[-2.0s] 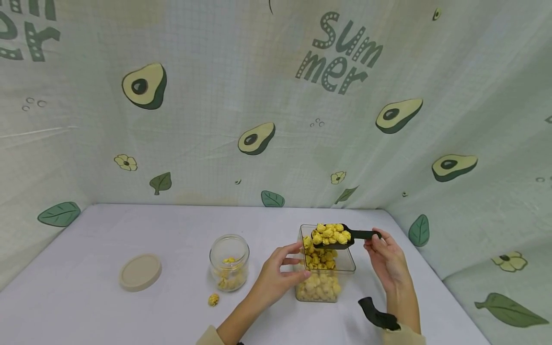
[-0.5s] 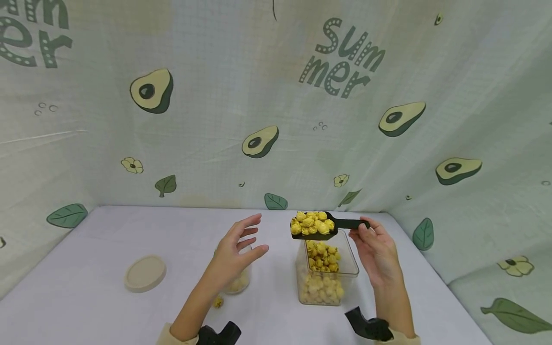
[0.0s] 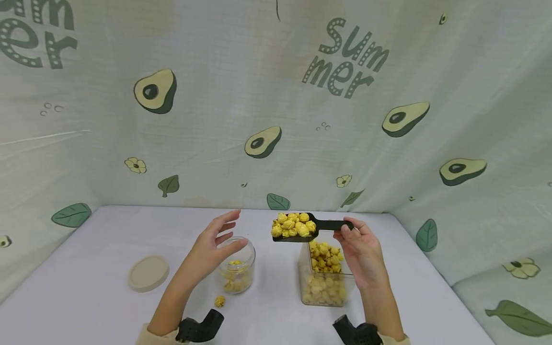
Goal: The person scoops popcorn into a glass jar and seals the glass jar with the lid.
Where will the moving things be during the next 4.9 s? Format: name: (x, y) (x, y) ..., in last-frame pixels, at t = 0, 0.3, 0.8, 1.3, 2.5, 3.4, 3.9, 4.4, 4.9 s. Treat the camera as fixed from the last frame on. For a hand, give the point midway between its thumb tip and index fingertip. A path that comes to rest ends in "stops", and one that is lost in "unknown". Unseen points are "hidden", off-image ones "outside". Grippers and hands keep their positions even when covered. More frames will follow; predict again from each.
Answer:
black plastic scoop: (310, 227) (300, 229) (295, 229) (288, 232) (275, 238) (274, 239) (276, 237) (289, 231) (320, 223)
left hand: (243, 229) (236, 236) (232, 244) (227, 256) stops
right hand: (347, 225) (336, 227) (331, 228) (322, 231) (307, 235) (304, 236) (302, 237) (323, 229) (360, 220)

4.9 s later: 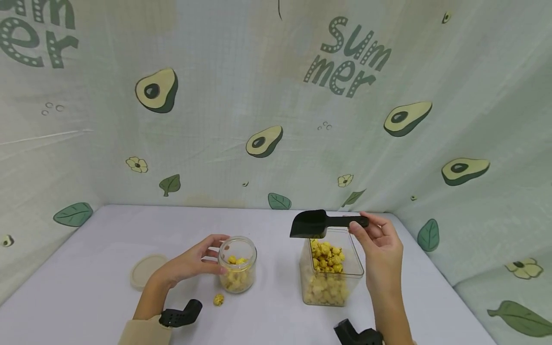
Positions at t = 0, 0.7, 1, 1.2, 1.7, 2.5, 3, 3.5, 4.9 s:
black plastic scoop: (321, 223) (344, 224) (352, 226) (353, 228) (354, 233) (352, 239) (347, 244) (345, 248) (341, 248)
left hand: (226, 256) (229, 228) (250, 230) (268, 237) (300, 260) (314, 267) stops
right hand: (361, 221) (384, 218) (389, 219) (385, 219) (376, 220) (362, 224) (351, 229) (359, 230) (364, 234)

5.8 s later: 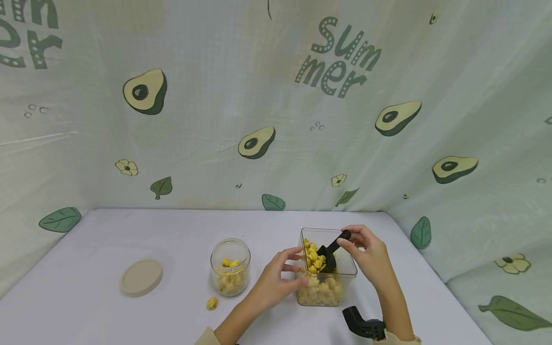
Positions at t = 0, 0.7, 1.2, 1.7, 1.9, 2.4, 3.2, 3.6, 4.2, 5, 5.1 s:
black plastic scoop: (329, 253) (332, 251) (329, 249) (330, 249) (330, 247) (332, 244) stops
right hand: (345, 238) (353, 236) (352, 235) (353, 235) (355, 235) (360, 234) (365, 234) (357, 234) (361, 234) stops

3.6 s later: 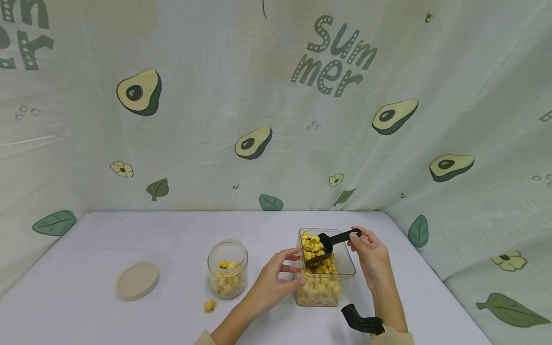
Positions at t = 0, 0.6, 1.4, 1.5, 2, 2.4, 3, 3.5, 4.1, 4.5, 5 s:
black plastic scoop: (328, 244) (330, 243) (331, 241) (330, 241) (331, 239) (335, 237) (339, 233) (335, 228) (321, 226) (305, 225) (287, 227)
left hand: (306, 267) (306, 267) (306, 267) (306, 268) (306, 267) (306, 269) (305, 267) (301, 263) (271, 243) (235, 234) (217, 244)
right hand: (354, 234) (358, 234) (363, 235) (362, 235) (364, 235) (367, 235) (372, 232) (371, 227) (359, 224) (343, 225) (325, 229)

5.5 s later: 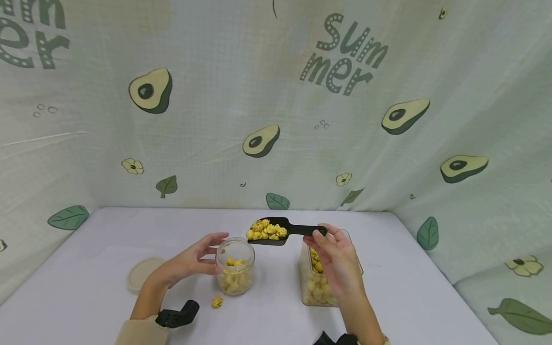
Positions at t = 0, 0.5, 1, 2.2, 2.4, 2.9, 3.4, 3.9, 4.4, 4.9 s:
black plastic scoop: (281, 231) (276, 234) (275, 238) (280, 236) (285, 235) (301, 229) (317, 226) (332, 223) (349, 224) (352, 231)
left hand: (224, 255) (223, 259) (223, 259) (223, 259) (222, 258) (223, 256) (225, 246) (246, 243) (282, 254) (301, 260)
right hand: (318, 232) (312, 235) (309, 237) (312, 234) (318, 231) (339, 224) (357, 222) (373, 219) (391, 216) (383, 216)

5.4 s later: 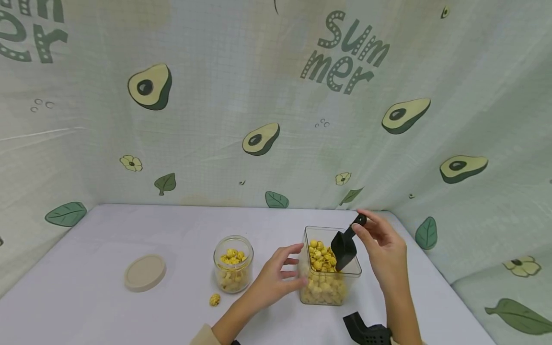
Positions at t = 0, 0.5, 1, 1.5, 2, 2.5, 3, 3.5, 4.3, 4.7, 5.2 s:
black plastic scoop: (346, 243) (345, 252) (338, 262) (341, 261) (337, 263) (334, 260) (333, 264) (328, 266) (332, 256) (335, 251) (336, 248)
right hand: (360, 220) (346, 226) (336, 240) (349, 239) (351, 246) (357, 244) (359, 257) (349, 261) (360, 252) (367, 249) (367, 248)

